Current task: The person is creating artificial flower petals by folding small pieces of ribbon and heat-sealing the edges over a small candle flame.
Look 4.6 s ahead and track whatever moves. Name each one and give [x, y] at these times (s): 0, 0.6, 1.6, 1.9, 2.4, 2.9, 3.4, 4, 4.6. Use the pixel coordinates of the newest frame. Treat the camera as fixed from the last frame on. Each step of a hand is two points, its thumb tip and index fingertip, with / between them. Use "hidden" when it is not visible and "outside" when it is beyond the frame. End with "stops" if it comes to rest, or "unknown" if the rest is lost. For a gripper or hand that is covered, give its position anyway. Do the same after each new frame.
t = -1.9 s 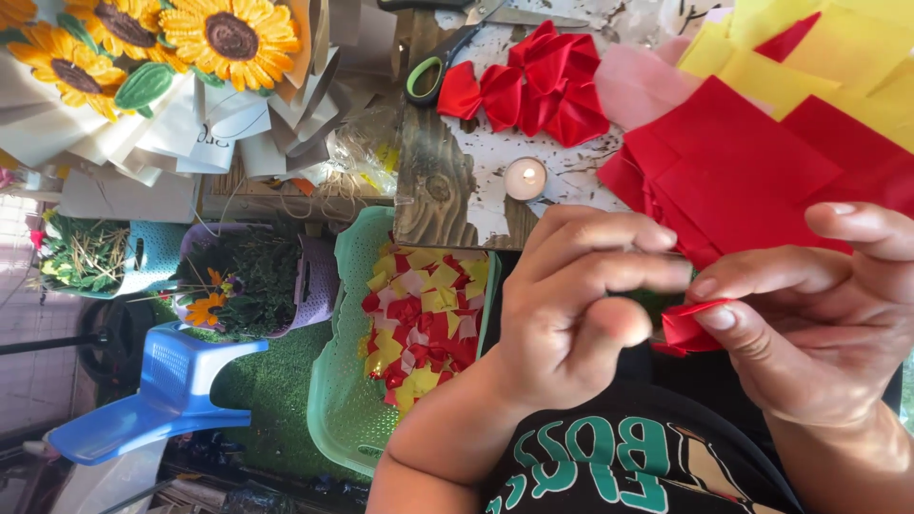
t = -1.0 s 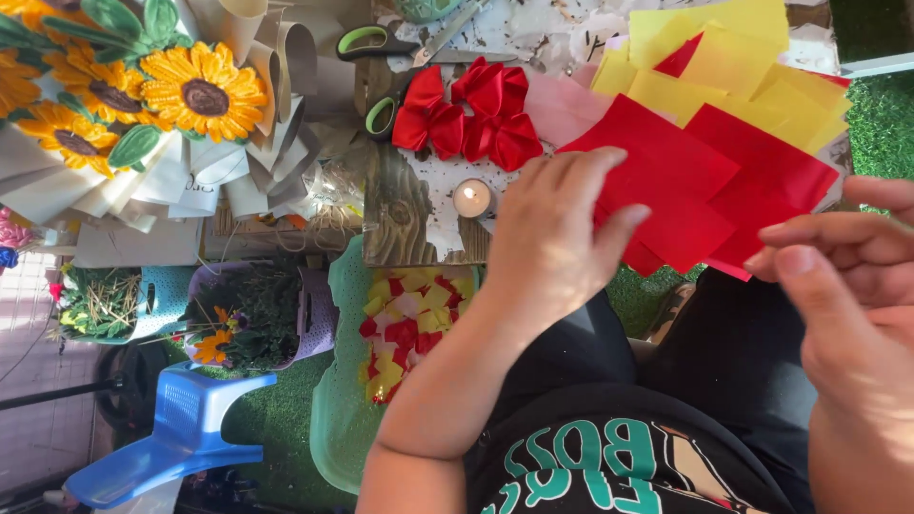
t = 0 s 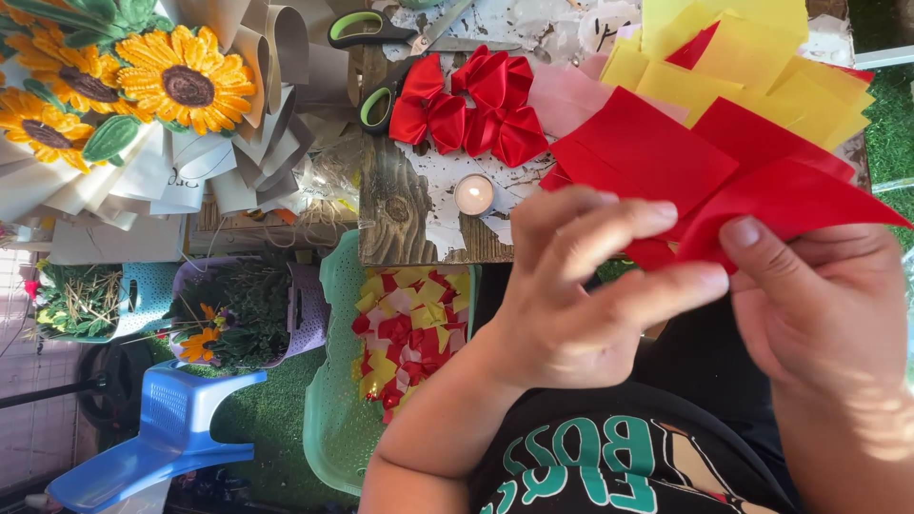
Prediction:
red satin ribbon piece: [778, 207] [769, 213] [753, 220] [706, 219] [585, 133] [518, 146] [505, 158] [551, 130] [529, 175]
left hand: [679, 274]/[714, 271] [660, 257]/[649, 244] [659, 287]/[655, 276] [623, 283]/[605, 279] [393, 190]/[349, 165] [373, 179]/[348, 157] [373, 184]/[351, 161] [384, 180]/[360, 153] [495, 280]/[431, 194]
right hand: [733, 224]/[742, 187] [743, 258]/[720, 213] [681, 279]/[707, 250] [639, 288]/[665, 236] [527, 209]/[588, 116] [483, 192]/[531, 114] [482, 206]/[517, 108] [515, 186]/[573, 103] [516, 225]/[555, 133]

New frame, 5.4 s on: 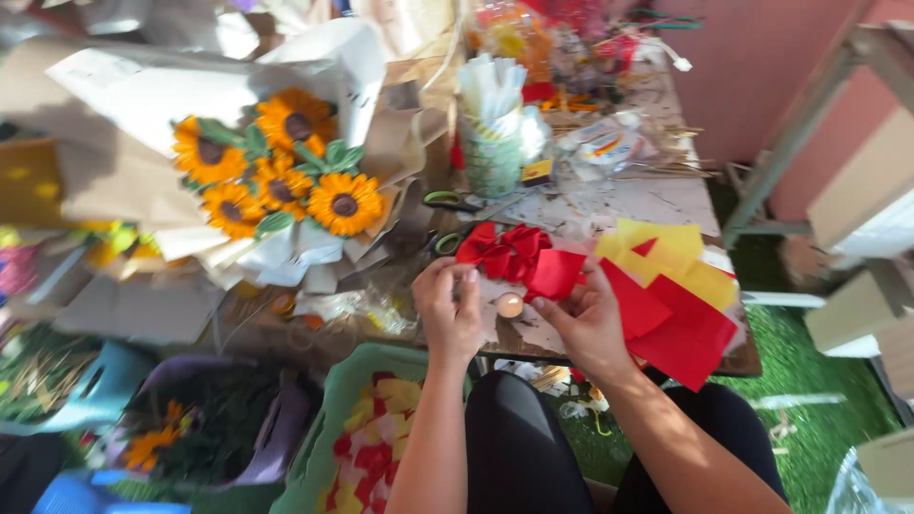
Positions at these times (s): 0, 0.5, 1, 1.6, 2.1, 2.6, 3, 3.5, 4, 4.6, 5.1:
red satin ribbon piece: [556, 276] [546, 280] [553, 312] [584, 401] [596, 380] [590, 382] [579, 383] [541, 322] [534, 314] [532, 325] [534, 316]
left hand: [471, 271]/[471, 271] [469, 276]/[466, 273] [509, 370]/[495, 327] [559, 385]/[564, 368] [572, 362]/[583, 336] [578, 370]/[585, 354] [560, 368]/[568, 358] [454, 296]/[445, 270] [458, 294]/[452, 272] [458, 292]/[455, 274] [460, 296]/[459, 280]
right hand: [527, 304]/[559, 255] [521, 310]/[546, 263] [527, 350]/[569, 273] [594, 451]/[599, 324] [598, 367]/[597, 298] [592, 370]/[591, 295] [573, 359]/[573, 298] [536, 308]/[557, 264] [529, 302]/[551, 262] [522, 311]/[543, 266] [533, 299]/[556, 261]

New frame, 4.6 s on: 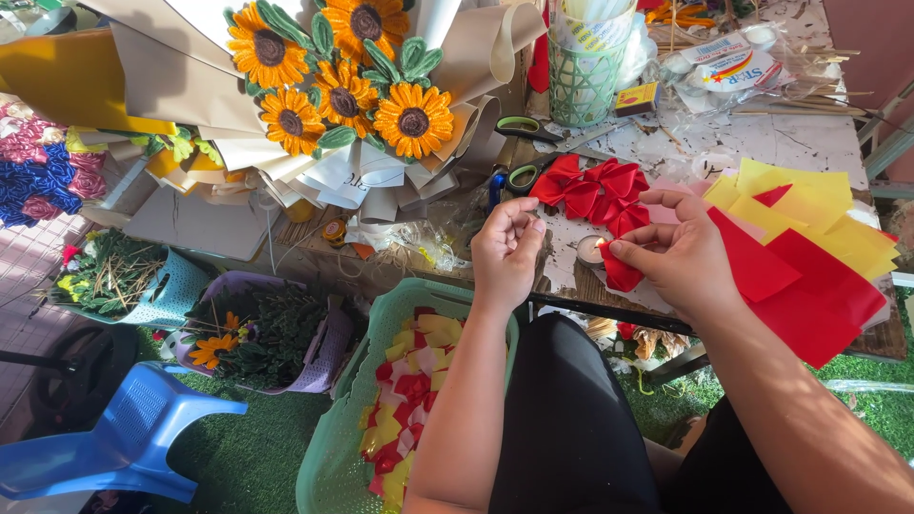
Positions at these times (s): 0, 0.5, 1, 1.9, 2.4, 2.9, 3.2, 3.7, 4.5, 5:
red satin ribbon piece: [620, 266] [634, 254] [711, 339] hidden hidden hidden hidden hidden hidden hidden
red satin ribbon piece: [756, 263] [756, 263] [756, 263] [756, 263] [772, 247] [804, 315] [760, 322] [769, 321] [738, 350] [694, 341]
left hand: [537, 222]/[535, 201] [545, 224]/[545, 206] [675, 293]/[700, 305] [741, 286]/[731, 257] [749, 267]/[730, 280] [697, 336]/[716, 338] [665, 344]/[664, 342] [672, 369]/[673, 354] [676, 365]/[662, 358] [646, 361]/[619, 337]
right hand: [611, 248]/[641, 200] [636, 233]/[672, 190] [718, 323]/[776, 261] [836, 328]/[870, 304] [787, 344]/[797, 325] [745, 303]/[723, 290] [713, 314]/[677, 302] [701, 333]/[689, 310] [685, 358]/[666, 328] [653, 381]/[669, 335]

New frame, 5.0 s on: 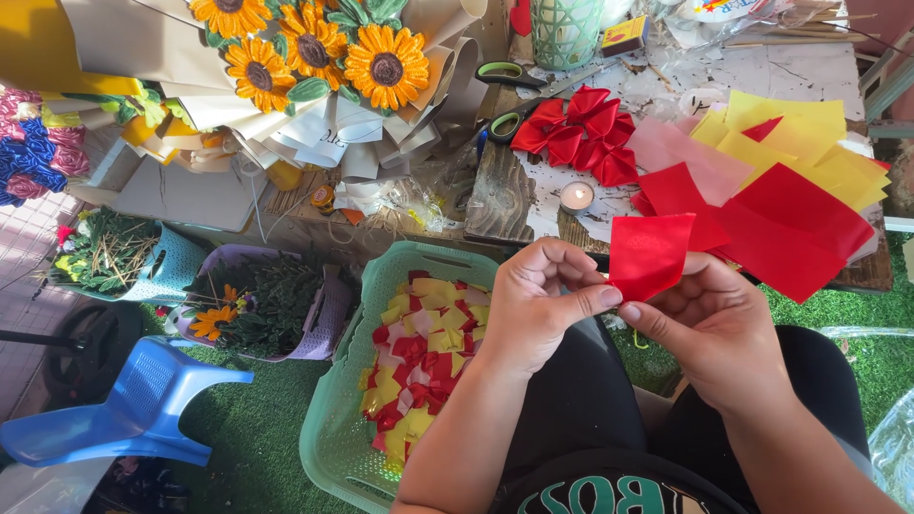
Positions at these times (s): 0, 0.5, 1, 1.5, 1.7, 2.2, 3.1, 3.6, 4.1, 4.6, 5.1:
red satin ribbon piece: [648, 254] [640, 183] [613, 152] [599, 163] [603, 158] [610, 156] [651, 286] [688, 346] [682, 346] [668, 344] [642, 290]
left hand: [618, 295]/[591, 272] [537, 210]/[512, 187] [516, 184]/[495, 161] [520, 187]/[498, 161] [521, 187]/[502, 161] [523, 190]/[508, 165] [580, 294]/[632, 252] [673, 322]/[673, 310] [684, 331]/[688, 308] [643, 315]/[658, 317] [621, 274]/[626, 246]
right hand: [627, 317]/[644, 270] [613, 221]/[653, 167] [592, 186]/[641, 138] [594, 201]/[642, 136] [594, 193]/[645, 132] [587, 187]/[644, 132] [628, 326]/[684, 210] [725, 320]/[710, 251] [679, 319]/[691, 245] [675, 317]/[652, 246] [645, 270]/[670, 205]

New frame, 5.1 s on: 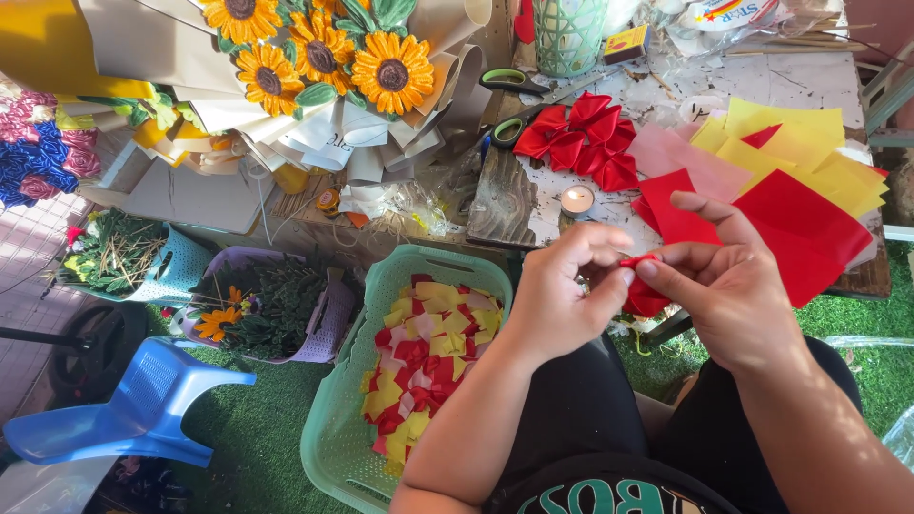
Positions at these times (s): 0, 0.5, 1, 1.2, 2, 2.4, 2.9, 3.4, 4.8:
red satin ribbon piece: [644, 286] [610, 205] [607, 210] [605, 212] [605, 216] [622, 210] [634, 236] [655, 250] [585, 79]
red satin ribbon piece: [671, 204] [671, 204] [671, 204] [671, 204] [671, 204] [671, 204] [671, 204] [671, 204] [707, 236]
left hand: [623, 271]/[628, 243] [520, 179]/[508, 156] [524, 185]/[515, 161] [524, 186]/[511, 157] [529, 188]/[519, 160] [529, 186]/[531, 170] [614, 216]/[625, 221] [673, 262]/[665, 238] [692, 276]/[704, 265]
right hand: [648, 268]/[673, 205] [600, 179]/[626, 144] [592, 181]/[620, 143] [593, 183]/[619, 144] [594, 190]/[623, 148] [633, 195]/[682, 154] [654, 237]/[708, 182] [683, 255]/[745, 203] [771, 284]/[697, 280]

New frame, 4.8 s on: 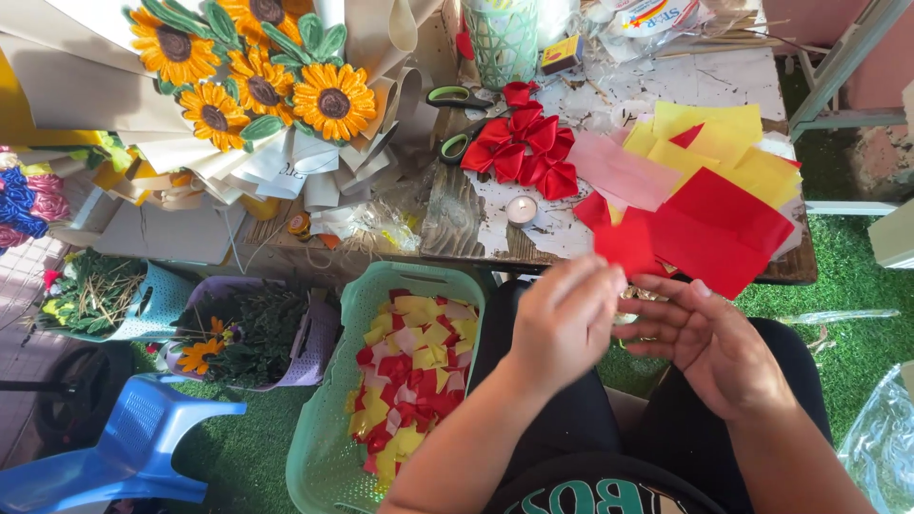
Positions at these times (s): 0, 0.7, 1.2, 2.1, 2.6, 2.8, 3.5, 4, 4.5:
red satin ribbon piece: [628, 244] [644, 278] [635, 277] [602, 279] [562, 157] [559, 160] [541, 177] stops
left hand: [606, 288]/[618, 276] [603, 315]/[594, 312] [595, 320]/[608, 318] [573, 318]/[546, 294] [458, 194]/[436, 175] [463, 195]/[440, 176] [468, 197]/[448, 177] stops
right hand: [696, 284]/[633, 284] [619, 332]/[639, 273] [629, 308]/[660, 254] [592, 317]/[623, 225] [544, 193]/[593, 138] [537, 199]/[589, 144] [530, 213]/[580, 144] [528, 206]/[577, 146] [529, 205]/[580, 144]

